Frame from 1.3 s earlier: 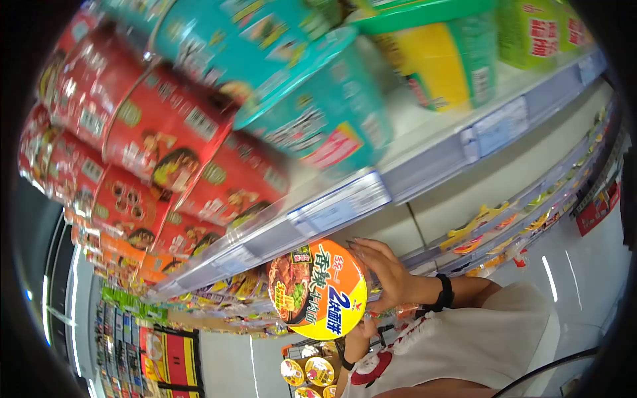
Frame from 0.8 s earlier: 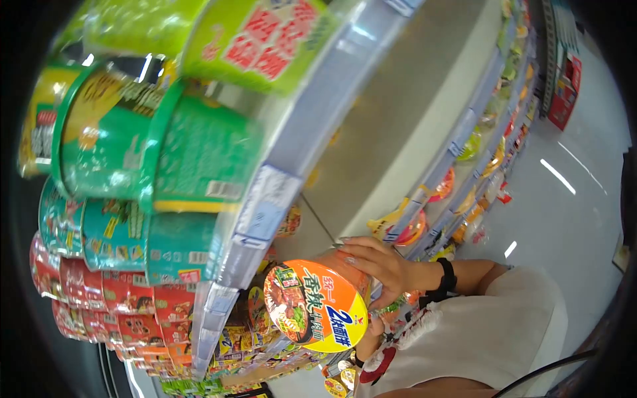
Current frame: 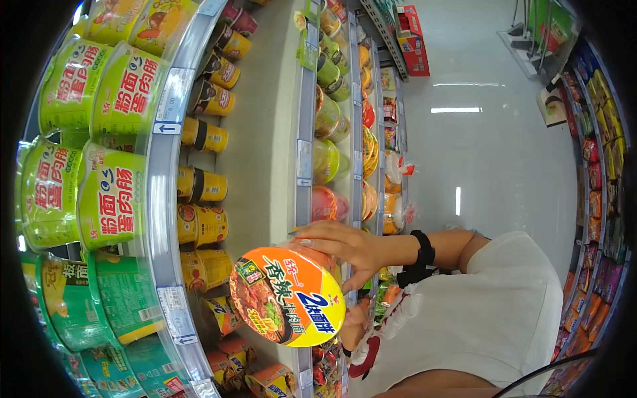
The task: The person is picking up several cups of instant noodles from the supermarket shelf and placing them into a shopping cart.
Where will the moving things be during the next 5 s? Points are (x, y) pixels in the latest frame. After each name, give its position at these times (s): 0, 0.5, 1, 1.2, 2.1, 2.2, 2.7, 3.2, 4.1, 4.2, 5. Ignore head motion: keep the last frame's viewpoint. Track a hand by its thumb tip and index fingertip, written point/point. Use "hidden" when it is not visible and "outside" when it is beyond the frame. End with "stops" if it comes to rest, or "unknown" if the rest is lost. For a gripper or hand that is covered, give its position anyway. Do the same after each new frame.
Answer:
orange and yellow instant noodle cup: (289, 296) (276, 290) (290, 379) outside outside outside outside outside outside outside outside
left hand: (373, 301)/(325, 307) (358, 301)/(300, 336) (357, 360)/outside outside outside outside outside outside outside outside outside
right hand: (341, 296)/(309, 244) (323, 288)/(283, 244) (321, 364)/(268, 342) outside outside outside outside outside outside outside outside

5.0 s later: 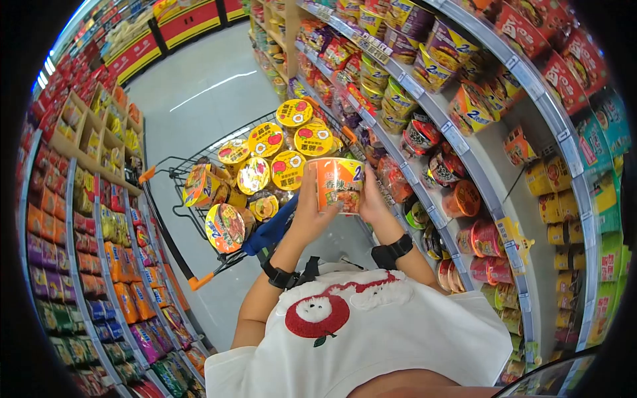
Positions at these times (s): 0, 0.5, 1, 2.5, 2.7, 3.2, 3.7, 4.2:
orange and yellow instant noodle cup: (336, 186) (312, 200) (247, 196) (246, 202) (266, 196) (312, 186) stops
left hand: (332, 201)/(311, 164) (308, 198)/(288, 174) (258, 190)/(249, 186) (264, 214)/(243, 207) (263, 216)/(247, 207) (282, 244)/(271, 229) (277, 256)/(270, 233) (247, 246)/(237, 230)
right hand: (368, 163)/(343, 165) (362, 173)/(346, 174) (289, 171)/(287, 165) (302, 218)/(293, 199) (302, 219)/(293, 201) (307, 232)/(296, 208) (304, 235)/(297, 215) (289, 234)/(283, 221)

